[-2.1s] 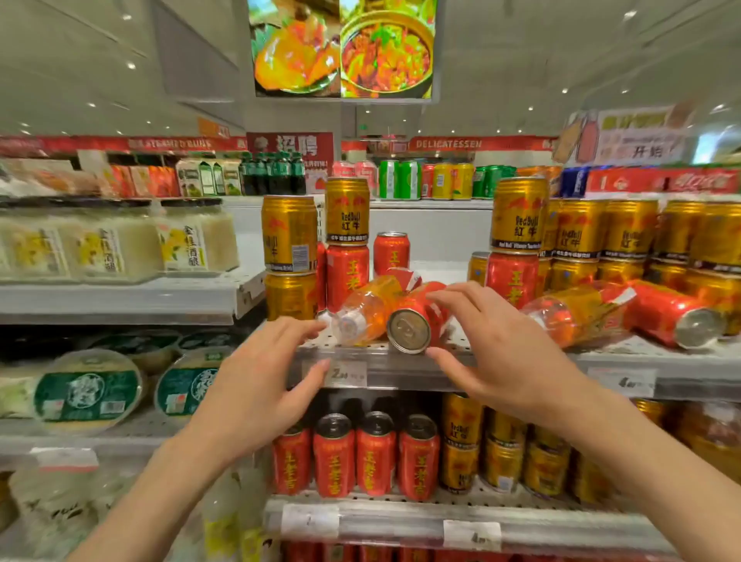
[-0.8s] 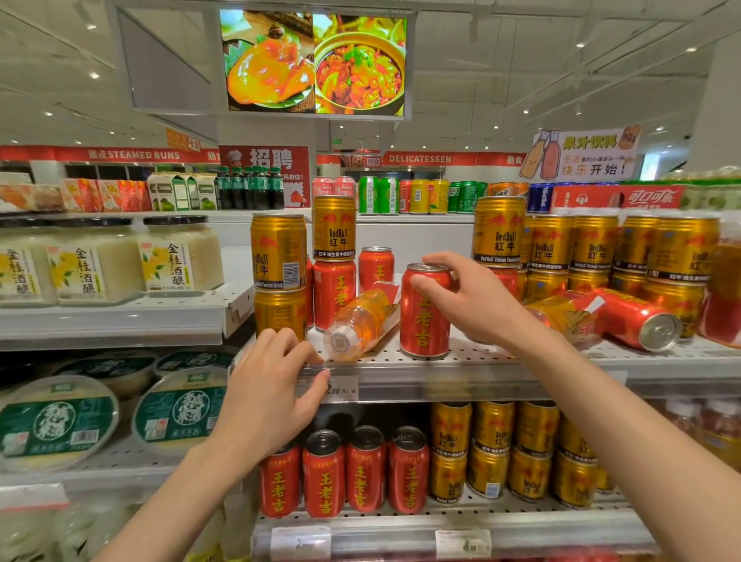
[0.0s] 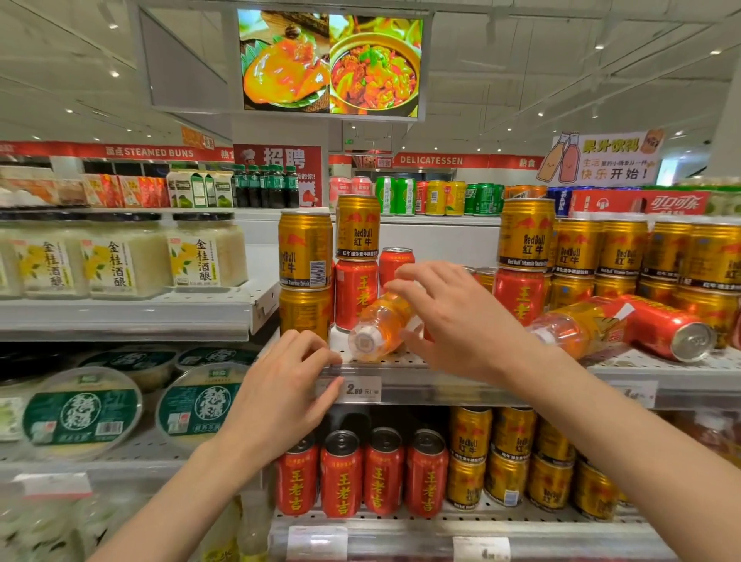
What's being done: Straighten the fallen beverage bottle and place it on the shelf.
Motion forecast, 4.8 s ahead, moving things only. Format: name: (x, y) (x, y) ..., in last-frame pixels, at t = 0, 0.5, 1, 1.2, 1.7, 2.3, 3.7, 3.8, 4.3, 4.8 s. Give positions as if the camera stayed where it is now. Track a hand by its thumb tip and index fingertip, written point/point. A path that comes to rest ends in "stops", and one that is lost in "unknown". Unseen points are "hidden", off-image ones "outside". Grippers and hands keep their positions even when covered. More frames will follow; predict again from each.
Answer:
amber energy drink bottle: (380, 324) (377, 329) (391, 281) (373, 286) (367, 286) stops
left hand: (341, 385)/(334, 365) (342, 385)/(326, 367) (349, 384)/(329, 369) (349, 385)/(327, 370) (349, 385)/(328, 368) (328, 408)/(329, 378) (575, 466)/(574, 441) (566, 447)/(564, 426) (541, 388)/(524, 364) (546, 383)/(521, 367)
right hand: (399, 333)/(388, 283) (371, 354)/(348, 309) (367, 238)/(384, 210) (363, 216)/(383, 197) (348, 252)/(385, 196) (385, 378)/(398, 334) (699, 471)/(687, 449) (700, 454)/(688, 431) (628, 358)/(619, 315) (585, 358)/(548, 299)

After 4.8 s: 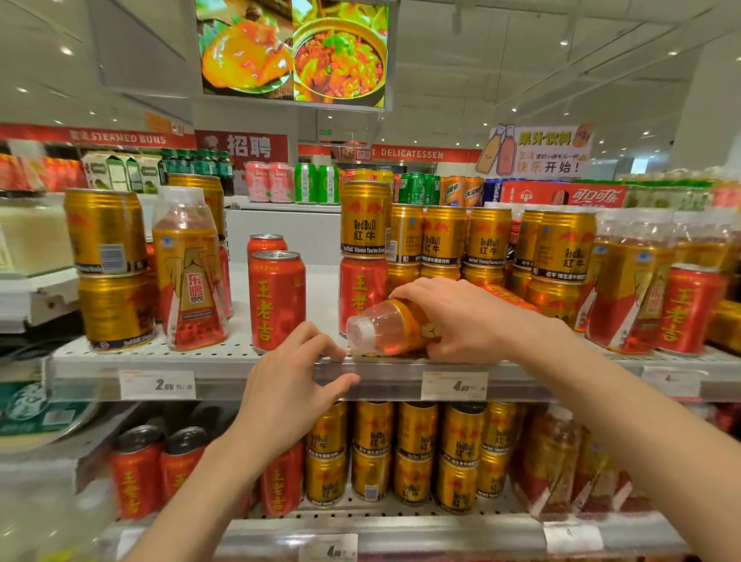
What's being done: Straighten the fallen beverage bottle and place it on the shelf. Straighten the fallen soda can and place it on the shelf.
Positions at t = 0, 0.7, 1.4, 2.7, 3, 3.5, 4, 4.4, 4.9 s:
amber energy drink bottle: (405, 323) (423, 274) stops
red herbal tea can: (512, 300) (512, 300) (512, 300) (483, 304) (475, 302) stops
left hand: (362, 375)/(344, 358) (367, 375)/(345, 359) (369, 376)/(344, 360) (374, 377)/(345, 363) (375, 378)/(346, 362) (363, 390)/(353, 357) (402, 526)/(395, 493) (516, 519)/(506, 495) (680, 500)/(664, 480)
right hand: (417, 348)/(385, 288) (407, 284)/(426, 239) (412, 299)/(448, 245) (469, 291)/(492, 252) (457, 298)/(490, 246) (480, 362)/(501, 310) (515, 534)/(514, 507) (636, 528)/(627, 506) outside

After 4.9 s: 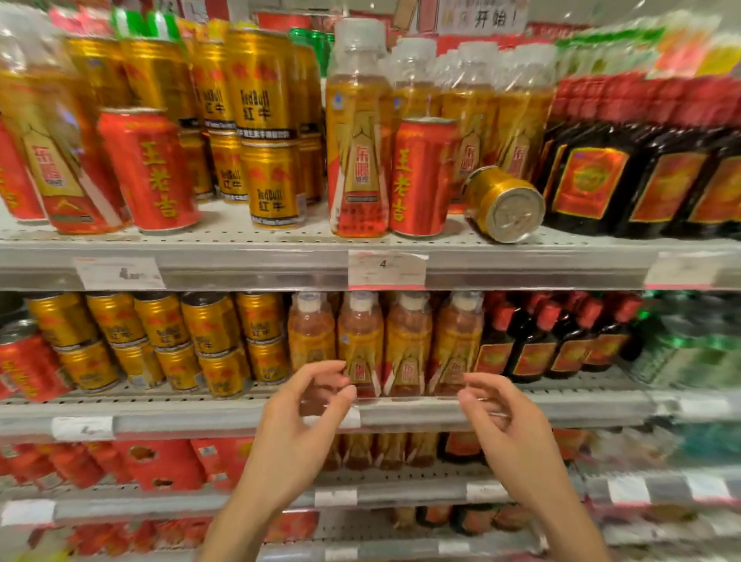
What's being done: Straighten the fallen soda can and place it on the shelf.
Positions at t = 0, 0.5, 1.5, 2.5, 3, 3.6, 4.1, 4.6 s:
gold Red Bull can: (504, 204) (504, 204) (500, 199) (494, 189) (496, 190) (499, 189) (537, 191) (512, 263)
left hand: (352, 387)/(349, 368) (336, 345)/(337, 322) (416, 260)/(407, 247) (419, 257)/(406, 250) (419, 253)/(412, 243) (495, 214)/(485, 164) (540, 241)/(511, 174) (512, 316)/(494, 247)
right hand: (463, 390)/(463, 378) (454, 349)/(452, 331) (480, 232)/(524, 180) (475, 183)/(504, 129) (516, 211)/(537, 163) (509, 155)/(506, 128) (567, 152)/(557, 136) (568, 237)/(531, 216)

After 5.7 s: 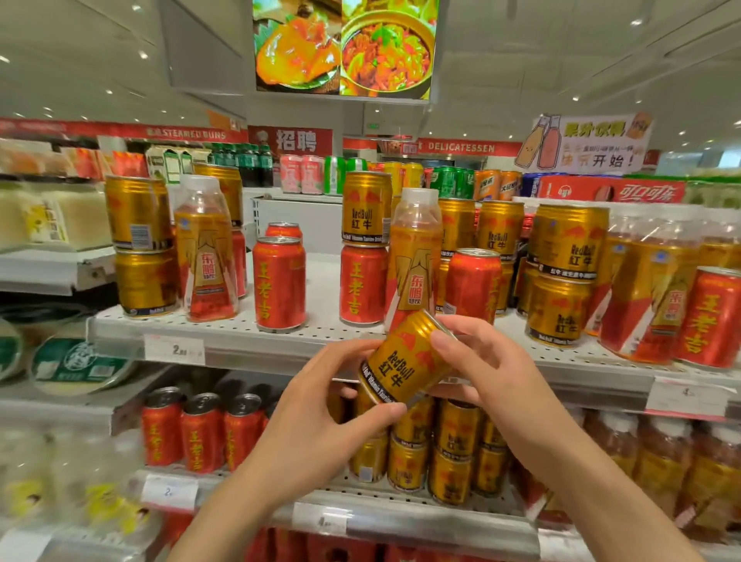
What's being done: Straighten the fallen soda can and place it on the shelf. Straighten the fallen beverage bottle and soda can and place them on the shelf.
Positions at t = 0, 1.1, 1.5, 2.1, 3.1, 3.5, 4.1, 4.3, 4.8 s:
red herbal tea can: (471, 289) (471, 289) (471, 289) (473, 296) (454, 300) (443, 313) (375, 361) (364, 358) (302, 343)
gold Red Bull can: (408, 359) (500, 322) (545, 302) (523, 317) (507, 307) stops
left hand: (398, 410)/(389, 348) (504, 367)/(479, 305) (482, 307)/(475, 267) (481, 286)/(484, 245) (485, 289)/(463, 234) (450, 294)/(439, 251) (355, 344)/(356, 305) (340, 343)/(342, 302) (269, 328)/(274, 288)
right hand: (437, 336)/(429, 315) (524, 287)/(517, 270) (553, 280)/(557, 248) (522, 308)/(528, 278) (510, 299)/(514, 270) (510, 305)/(511, 283) (371, 402)/(384, 344) (362, 399)/(375, 340) (292, 384)/(311, 323)

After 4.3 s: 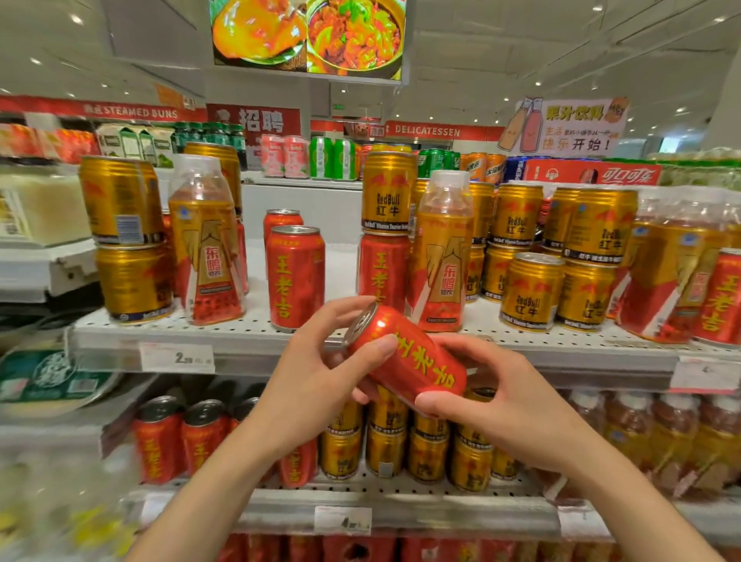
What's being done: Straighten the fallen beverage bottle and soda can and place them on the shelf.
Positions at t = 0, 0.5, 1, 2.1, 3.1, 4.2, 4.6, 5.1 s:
amber energy drink bottle: (206, 241) (206, 241) (206, 241) (203, 248) (258, 312) (256, 427) (398, 434) (591, 418)
red herbal tea can: (406, 357) (340, 345) (168, 321) (86, 288) (218, 272) stops
left hand: (391, 344)/(382, 298) (310, 332)/(306, 286) (117, 315)/(124, 251) (40, 276)/(43, 213) (219, 248)/(212, 200) (202, 514)/(209, 433) (353, 509)/(343, 432) (581, 483)/(551, 403)
right hand: (418, 404)/(421, 338) (342, 393)/(349, 323) (138, 360)/(174, 297) (144, 230)/(216, 158) (210, 306)/(264, 214) (221, 411)/(302, 359) (402, 428)/(457, 390) (660, 380)/(632, 381)

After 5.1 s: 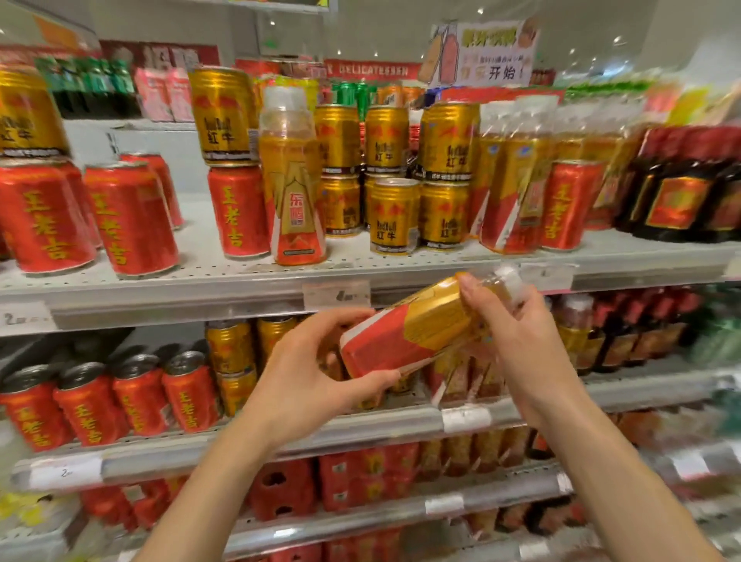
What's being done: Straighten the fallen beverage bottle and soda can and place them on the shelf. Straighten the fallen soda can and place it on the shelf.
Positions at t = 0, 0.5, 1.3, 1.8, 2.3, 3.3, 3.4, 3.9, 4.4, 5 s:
amber energy drink bottle: (426, 324) (461, 270) (638, 181) (600, 183) (611, 181) (613, 173) (613, 173) (613, 173) (613, 173) hidden
red herbal tea can: (570, 205) (570, 205) (570, 205) (570, 205) (570, 205) (615, 236) (620, 251) (589, 307) (439, 329) (316, 276)
left hand: (397, 378)/(381, 314) (437, 325)/(420, 261) (633, 213)/(590, 189) (544, 219)/(506, 171) (545, 220)/(505, 171) (621, 276)/(594, 217) (626, 284)/(601, 228) (589, 331)/(571, 275) (414, 364)/(399, 297) (274, 311)/(258, 245)
right hand: (463, 280)/(467, 289) (502, 224)/(513, 221) (707, 110)/(706, 107) (609, 176)/(651, 120) (632, 163)/(661, 126) (673, 198)/(675, 222) (679, 216)/(666, 236) (650, 272)/(615, 272) (473, 298)/(466, 296) (338, 239)/(342, 235)

